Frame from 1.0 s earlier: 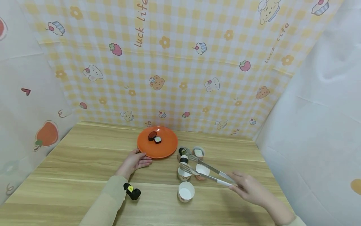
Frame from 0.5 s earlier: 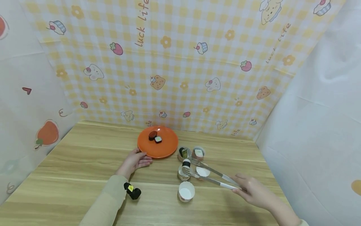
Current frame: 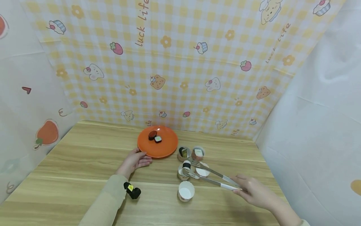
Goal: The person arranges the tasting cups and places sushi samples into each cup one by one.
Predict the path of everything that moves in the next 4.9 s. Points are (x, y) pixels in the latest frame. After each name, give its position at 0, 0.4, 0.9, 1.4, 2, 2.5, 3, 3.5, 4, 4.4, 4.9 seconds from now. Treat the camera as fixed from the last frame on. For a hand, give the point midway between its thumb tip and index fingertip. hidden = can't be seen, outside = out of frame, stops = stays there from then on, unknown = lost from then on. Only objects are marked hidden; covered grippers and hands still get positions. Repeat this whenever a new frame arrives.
metal tongs with white grips: (214, 178) (215, 178) (213, 175) (213, 174) (212, 171) (210, 168) (207, 164) (204, 159) (200, 151) (199, 147) (193, 143)
white sushi with black band: (187, 166) (187, 166) (184, 175) stops
right hand: (230, 186) (229, 186) (230, 185) (228, 183) (226, 181) (224, 178) (221, 173) (219, 167) (215, 160) (213, 155) (206, 150)

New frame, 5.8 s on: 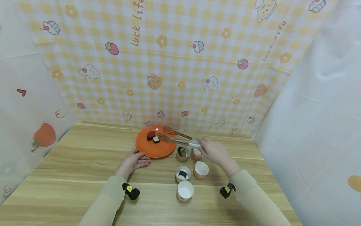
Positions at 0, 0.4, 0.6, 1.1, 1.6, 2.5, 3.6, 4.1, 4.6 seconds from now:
metal tongs with white grips: (183, 139) (182, 139) (181, 139) (180, 139) (178, 140) (176, 141) (176, 141) (177, 140) (180, 139)
right hand: (195, 144) (192, 143) (192, 143) (190, 142) (187, 145) (185, 146) (186, 145) (187, 144) (192, 143)

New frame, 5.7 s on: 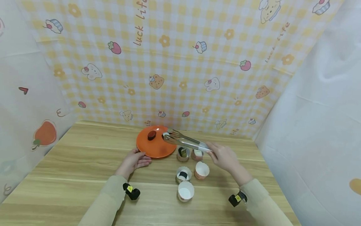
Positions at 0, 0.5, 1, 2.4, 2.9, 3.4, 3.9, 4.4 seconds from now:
metal tongs with white grips: (191, 143) (197, 147) (207, 152) (226, 166) (229, 171) (231, 173) stops
small sushi roll with pale top: (166, 136) (171, 140) (180, 143) (200, 156) (202, 160) (203, 163) (203, 165) (199, 169)
right hand: (204, 148) (212, 153) (222, 157) (245, 177) (248, 180) stops

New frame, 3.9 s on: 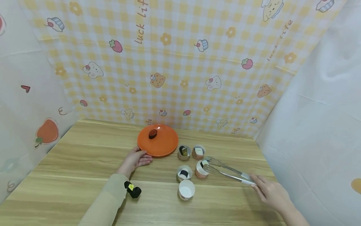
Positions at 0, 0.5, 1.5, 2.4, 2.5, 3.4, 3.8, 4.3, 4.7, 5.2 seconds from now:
metal tongs with white grips: (232, 173) (231, 172) (229, 168) (225, 162) (224, 161) (214, 151) (210, 147) (205, 142) (200, 139) (194, 137)
right hand: (251, 182) (249, 182) (244, 179) (239, 173) (238, 172) (227, 161) (223, 155) (218, 150) (212, 148) (205, 144)

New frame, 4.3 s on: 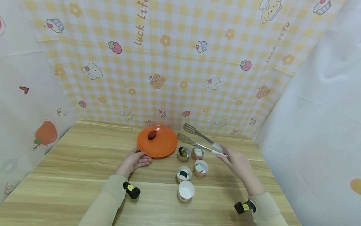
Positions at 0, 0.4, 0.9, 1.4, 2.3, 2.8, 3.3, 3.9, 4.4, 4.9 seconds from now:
metal tongs with white grips: (205, 143) (199, 140) (194, 138) (190, 137) (180, 137) (176, 137) (174, 138) (173, 139) stops
right hand: (217, 151) (211, 148) (204, 145) (199, 141) (188, 142) (184, 142) (181, 143) (179, 144) (178, 146) (178, 147)

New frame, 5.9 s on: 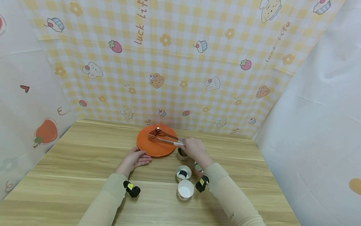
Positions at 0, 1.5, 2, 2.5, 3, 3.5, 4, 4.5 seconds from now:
metal tongs with white grips: (172, 139) (176, 138) (178, 139) (181, 140) (184, 143) (190, 146) (195, 151) (203, 156)
red-topped seaweed sushi: (152, 134) (154, 132) (154, 131) (155, 133) (158, 136) (163, 138) (168, 144) (175, 149)
right hand: (179, 147) (185, 147) (187, 146) (191, 147) (197, 149) (204, 153) (209, 157) (217, 162)

